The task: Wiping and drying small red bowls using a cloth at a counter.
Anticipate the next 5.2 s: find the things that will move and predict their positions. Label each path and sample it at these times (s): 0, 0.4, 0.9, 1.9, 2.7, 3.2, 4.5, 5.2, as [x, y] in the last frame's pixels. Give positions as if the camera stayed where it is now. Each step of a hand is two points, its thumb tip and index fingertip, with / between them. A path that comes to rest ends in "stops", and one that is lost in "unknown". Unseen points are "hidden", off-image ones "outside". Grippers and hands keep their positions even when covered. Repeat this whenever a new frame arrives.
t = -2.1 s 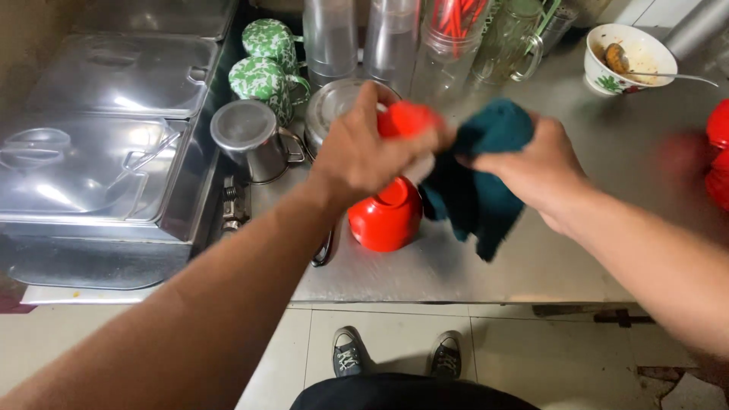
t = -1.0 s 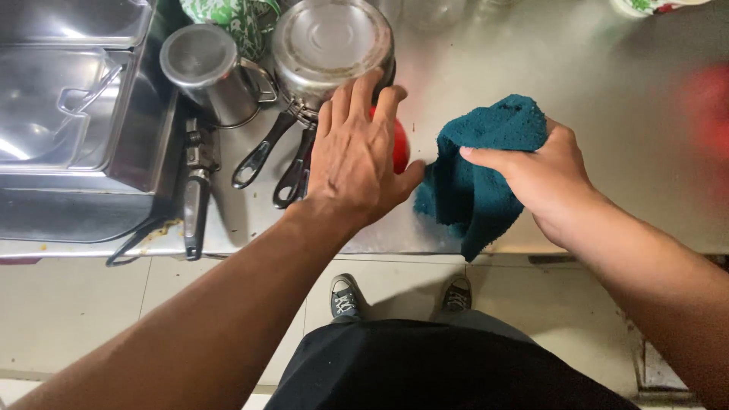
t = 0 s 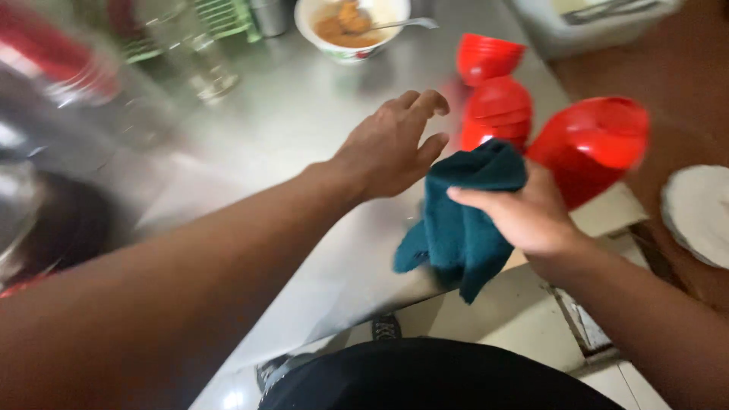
teal cloth: [465, 216] [480, 222] [487, 222] [449, 220] [366, 221] [333, 210] [249, 255] [243, 195]
stack of small red bowls: [497, 116] [497, 116] [467, 112] [338, 182] [58, 304] stops
small red bowl: hidden hidden hidden hidden [257, 213] [221, 215] [145, 208] [201, 223]
small red bowl: hidden hidden hidden hidden hidden [204, 240] [176, 281] [176, 281]
left hand: [441, 137]/[439, 111] [447, 151]/[489, 90] [454, 170]/[483, 130] [340, 226]/[349, 165] [286, 243]/[245, 173] [258, 246]/[202, 185] [102, 225]/[98, 187] [163, 231]/[150, 218]
right hand: [458, 192]/[465, 170] [472, 207]/[475, 180] [473, 209]/[473, 183] [426, 207]/[423, 183] [338, 210]/[341, 189] [307, 189]/[317, 177] [236, 270]/[232, 209] [225, 185]/[226, 159]

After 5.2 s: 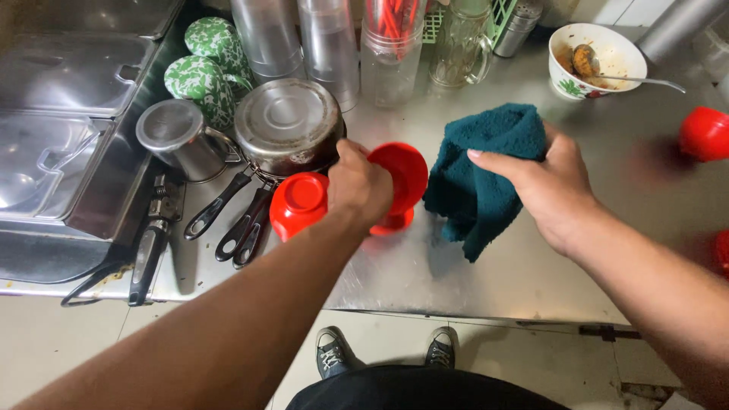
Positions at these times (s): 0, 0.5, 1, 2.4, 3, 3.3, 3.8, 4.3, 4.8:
teal cloth: [481, 173] [499, 181] [486, 171] [484, 168] [471, 167] [469, 165] [481, 176] [483, 164] [489, 170]
small red bowl: [395, 177] [417, 168] [439, 151] [449, 153] [432, 153] [433, 131] [449, 142] [433, 157] [465, 185]
left hand: [369, 167]/[358, 152] [387, 165]/[383, 153] [435, 141]/[439, 136] [434, 167]/[435, 148] [425, 165]/[429, 150] [416, 141]/[423, 126] [428, 153]/[436, 144] [405, 155]/[411, 147] [470, 137]/[469, 164]
right hand: [477, 158]/[482, 137] [491, 161]/[499, 139] [483, 145]/[481, 111] [477, 157]/[465, 115] [458, 155]/[448, 118] [469, 137]/[468, 109] [484, 148]/[472, 115] [475, 146]/[473, 108] [478, 161]/[471, 122]

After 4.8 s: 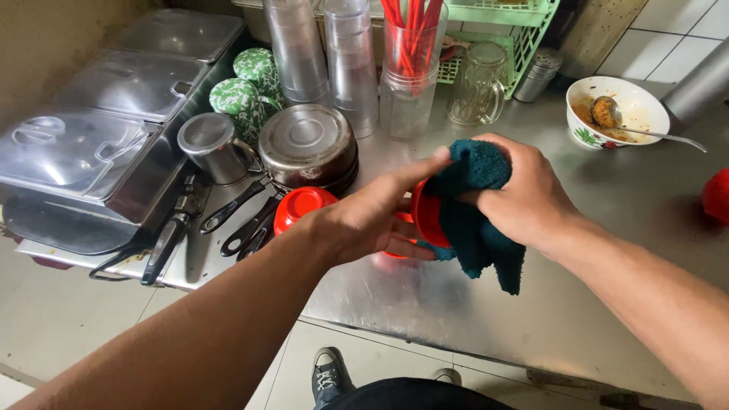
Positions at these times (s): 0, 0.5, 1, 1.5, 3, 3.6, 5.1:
teal cloth: [476, 205] [470, 202] [483, 187] [483, 191] [489, 231] [458, 215] [460, 212]
small red bowl: [431, 211] [407, 160] [391, 166] [382, 187] [376, 168] stops
small red bowl: [398, 243] [398, 243] [398, 243] [398, 243] [402, 238] [410, 202] [441, 172]
left hand: [447, 170]/[456, 197] [439, 151]/[402, 135] [393, 203]/[400, 138] [371, 204]/[391, 165] [403, 283]/[399, 201] [452, 219]/[386, 169] [419, 156]/[434, 137]
right hand: [465, 196]/[462, 159] [467, 175]/[471, 144] [477, 164]/[498, 124] [476, 172]/[501, 133] [473, 214]/[473, 195] [458, 179]/[442, 187] [447, 182]/[441, 166]

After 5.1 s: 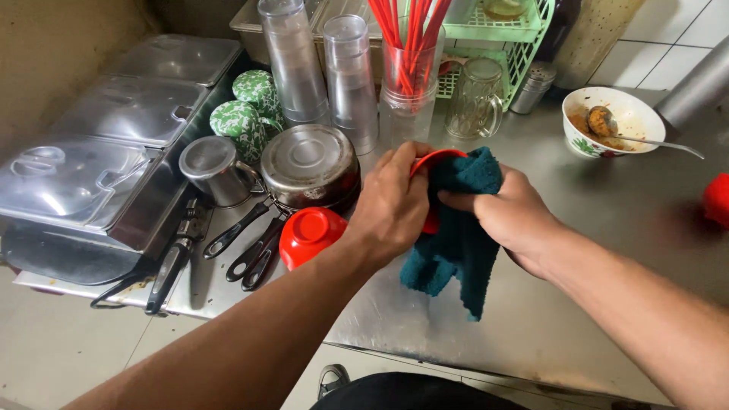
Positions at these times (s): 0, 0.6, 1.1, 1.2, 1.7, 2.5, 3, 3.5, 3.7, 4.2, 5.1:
teal cloth: [458, 225] [464, 214] [451, 211] [449, 212] [429, 220] [449, 228] [456, 217] [450, 195] [443, 216] [437, 237] [464, 214]
small red bowl: [437, 188] [431, 180] [430, 180] [428, 192] [421, 205] [432, 201] [442, 182] [419, 209] [428, 180] [418, 208] [430, 217]
left hand: [416, 172]/[430, 154] [412, 191]/[429, 179] [402, 186]/[421, 181] [401, 187]/[416, 182] [393, 211]/[414, 214] [417, 183]/[431, 174] [417, 183]/[416, 174] [418, 205]/[420, 191] [413, 180]/[413, 166] [398, 207]/[401, 194] [418, 204]/[422, 178]
right hand: [444, 197]/[438, 180] [452, 190]/[460, 170] [438, 183]/[448, 164] [439, 188]/[452, 165] [424, 202]/[429, 161] [441, 205]/[462, 173] [444, 191]/[464, 169] [427, 193]/[430, 152] [435, 191]/[451, 169] [420, 210]/[435, 181] [452, 197]/[464, 163]

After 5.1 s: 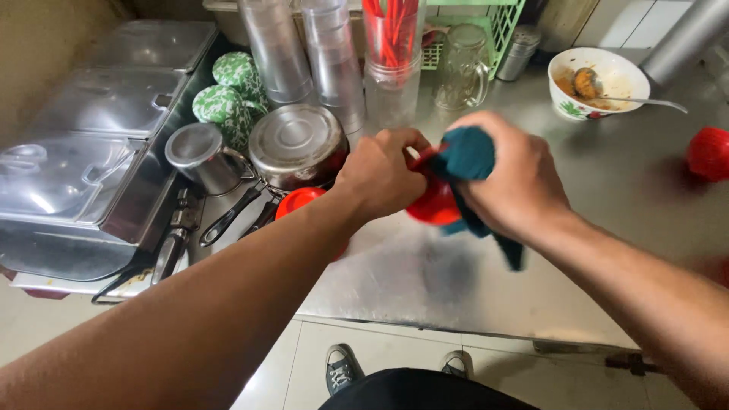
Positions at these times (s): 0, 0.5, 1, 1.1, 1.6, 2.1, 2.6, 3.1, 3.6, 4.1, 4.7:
teal cloth: [469, 182] [471, 218] [463, 201] [460, 207] [453, 206] [465, 182] [488, 182] [494, 190] [491, 191] [559, 211] [554, 204]
small red bowl: [433, 189] [434, 193] [423, 187] [424, 179] [419, 178] [412, 174] [385, 140] [384, 168] [379, 173] [377, 166] [377, 166]
small red bowl: hidden hidden hidden hidden hidden hidden hidden hidden hidden [469, 192] [449, 152]
left hand: [421, 175]/[424, 150] [418, 182]/[422, 178] [415, 185]/[418, 187] [408, 177]/[416, 176] [414, 181]/[417, 178] [435, 118]/[441, 140] [407, 149]/[381, 116] [385, 191]/[385, 149] [370, 193]/[388, 155] [443, 242]/[487, 182] [474, 166]/[419, 140]
right hand: [456, 165]/[467, 130] [450, 196]/[455, 167] [440, 181]/[446, 148] [442, 182]/[448, 159] [450, 180]/[440, 149] [445, 159]/[449, 136] [481, 154]/[489, 135] [484, 161]/[493, 143] [483, 166]/[490, 149] [552, 180]/[555, 168] [551, 181]/[546, 166]

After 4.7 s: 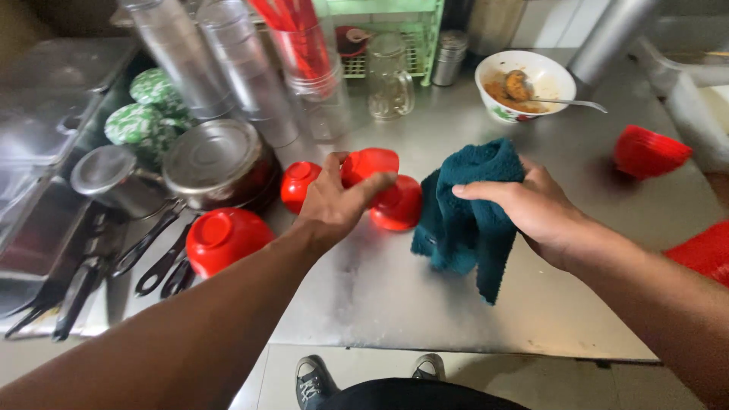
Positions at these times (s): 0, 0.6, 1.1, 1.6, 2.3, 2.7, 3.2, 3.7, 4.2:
teal cloth: [469, 214] [408, 218] [394, 201] [346, 212] [370, 230] [402, 227] [415, 239] [411, 221] [404, 206]
small red bowl: [370, 169] [367, 201] [359, 191] [338, 235] [345, 243] [374, 195] [383, 252] [390, 242] [378, 220]
left hand: [391, 181]/[345, 157] [346, 169]/[380, 187] [345, 193]/[372, 181] [325, 212]/[338, 214] [348, 218]/[347, 209] [353, 196]/[366, 180] [372, 233]/[373, 219] [379, 217]/[381, 197] [371, 195]/[374, 186]
right hand: [462, 192]/[461, 177] [386, 202]/[389, 182] [375, 180]/[387, 161] [333, 213]/[330, 185] [350, 222]/[352, 193] [389, 205]/[403, 180] [397, 233]/[394, 199] [409, 221]/[392, 187] [392, 193]/[393, 162]

